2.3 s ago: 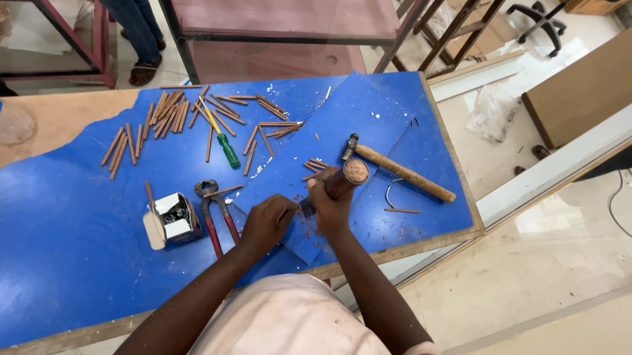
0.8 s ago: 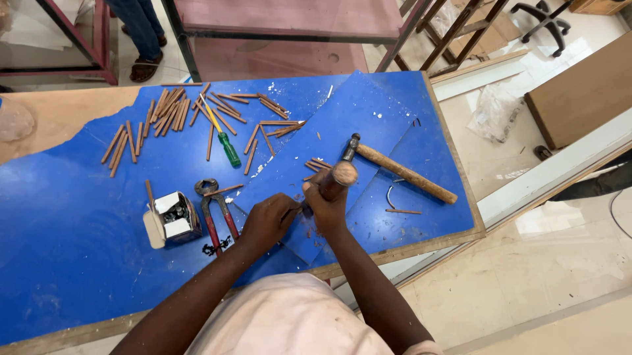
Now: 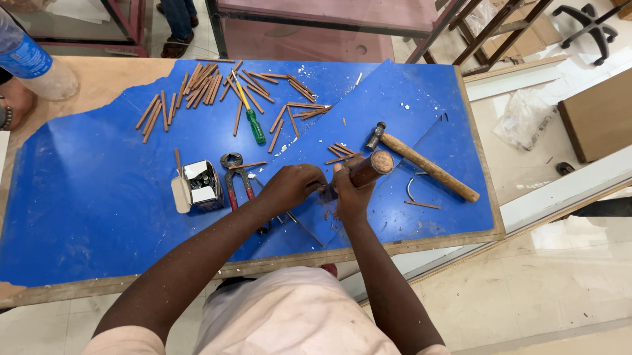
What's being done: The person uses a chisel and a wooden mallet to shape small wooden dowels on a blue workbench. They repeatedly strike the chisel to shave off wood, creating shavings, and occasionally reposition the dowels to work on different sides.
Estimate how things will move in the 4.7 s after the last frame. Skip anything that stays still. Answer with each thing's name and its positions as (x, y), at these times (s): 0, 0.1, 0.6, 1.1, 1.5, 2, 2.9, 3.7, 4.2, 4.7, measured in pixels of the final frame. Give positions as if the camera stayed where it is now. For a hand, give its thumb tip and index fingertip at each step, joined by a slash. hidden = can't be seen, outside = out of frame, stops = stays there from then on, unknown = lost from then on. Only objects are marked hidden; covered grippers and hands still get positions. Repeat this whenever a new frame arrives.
wooden-handled chisel: (355, 177) (360, 175) (360, 176) (368, 170) (360, 173) (364, 173) (361, 166) (355, 169) (357, 168) (362, 168)

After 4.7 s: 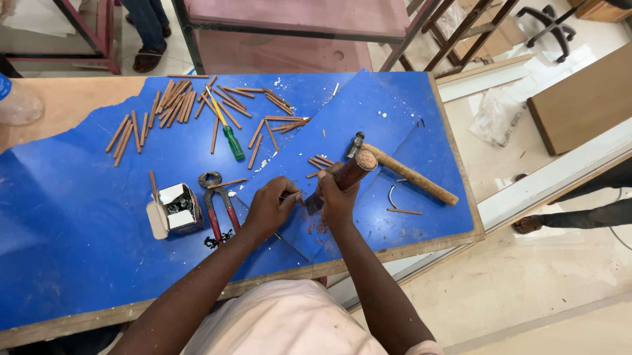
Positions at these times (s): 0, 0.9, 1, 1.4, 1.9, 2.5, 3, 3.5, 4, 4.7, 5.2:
wooden-handled chisel: (342, 181) (351, 183) (354, 184) (350, 191) hidden hidden (124, 332) (287, 244) (380, 193) (359, 181) (359, 186)
small wooden dowel: (295, 198) (300, 199) (300, 199) (302, 205) hidden hidden (262, 224) (287, 219) hidden hidden hidden
left hand: (299, 196)/(293, 193) (307, 202)/(303, 196) (306, 201)/(302, 196) (308, 205)/(302, 199) (338, 214)/(365, 182) (335, 257)/(324, 246) (199, 246)/(210, 236) (280, 219)/(282, 212) (313, 204)/(310, 197) stops
right hand: (322, 174)/(330, 180) (330, 175)/(338, 183) (333, 175)/(341, 184) (330, 180)/(338, 187) (326, 186)/(334, 187) (304, 203)/(313, 195) outside/(85, 351) (408, 228)/(411, 235) (359, 179)/(367, 188) (335, 172)/(342, 181) (335, 175)/(343, 184)

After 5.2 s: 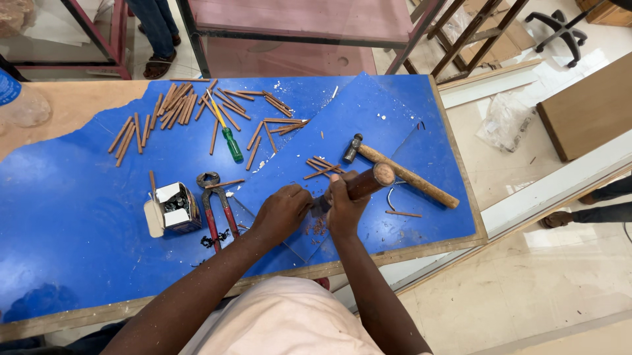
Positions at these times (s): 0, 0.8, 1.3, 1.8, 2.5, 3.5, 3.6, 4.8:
wooden-handled chisel: (355, 188) (348, 191) (352, 187) (354, 184) (358, 202) (385, 221) (385, 223) (404, 223)
small wooden dowel: hidden (299, 202) (298, 203) (299, 198) (301, 193) (320, 194) (321, 196) (317, 181)
left hand: (310, 205)/(307, 203) (304, 197)/(299, 192) (306, 192)/(296, 190) (315, 195)/(308, 191) (298, 190)/(292, 187) (297, 225)/(295, 214) (295, 227)/(297, 216) (308, 181)/(308, 171)
right hand: (331, 178)/(339, 187) (328, 181)/(334, 190) (335, 175)/(340, 187) (333, 172)/(339, 183) (337, 190)/(339, 195) (351, 213)/(347, 205) (353, 213)/(346, 208) (381, 213)/(383, 214)

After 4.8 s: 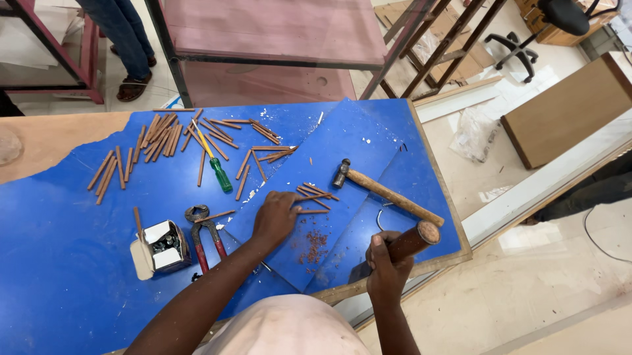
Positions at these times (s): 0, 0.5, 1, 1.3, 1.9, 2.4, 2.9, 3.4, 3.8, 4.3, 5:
wooden-handled chisel: (397, 248) (379, 247) (369, 237) (361, 237) (346, 228) (353, 215) (345, 206) (346, 209) (346, 213) (339, 213) (331, 211)
small wooden dowel: (312, 212) (313, 206) (307, 193) stops
small wooden dowel: (243, 182) (243, 182) (258, 196) (267, 205) (290, 225) (300, 223) (289, 225) (293, 229) (294, 221) stops
left hand: (299, 209)/(298, 198) (314, 210)/(319, 191) (254, 170)/(254, 163) (249, 171)/(250, 160) (289, 216)/(290, 208) (302, 226)/(301, 220) (295, 227)/(293, 222) (289, 236)/(287, 230) (294, 225)/(294, 217) (294, 227)/(291, 223) (294, 227)/(292, 223)
right hand: (374, 239)/(377, 240) (360, 238)/(362, 239) (349, 231)/(353, 229) (342, 229)/(344, 223) (322, 223)/(327, 216) (333, 201)/(338, 211) (325, 195)/(333, 206) (322, 198)/(331, 208) (324, 201)/(331, 211) (321, 202)/(328, 211) (311, 203)/(319, 209)

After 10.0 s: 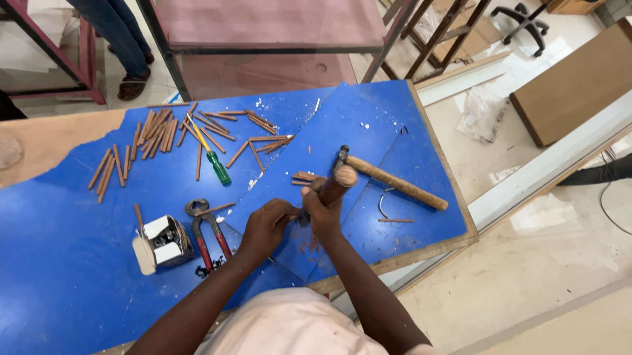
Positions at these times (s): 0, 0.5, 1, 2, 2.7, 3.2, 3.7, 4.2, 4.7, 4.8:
wooden-handled chisel: (327, 193) (340, 191) (335, 192) (339, 197) (344, 197) (338, 196) (332, 190) stops
right hand: (306, 193)/(315, 199) (319, 182)/(327, 192) (312, 183)/(321, 194) (319, 189)/(327, 198) (322, 191)/(328, 199) (317, 192)/(324, 199) (310, 190)/(319, 196) (311, 192)/(320, 201) (312, 187)/(319, 196) (312, 186)/(318, 196)

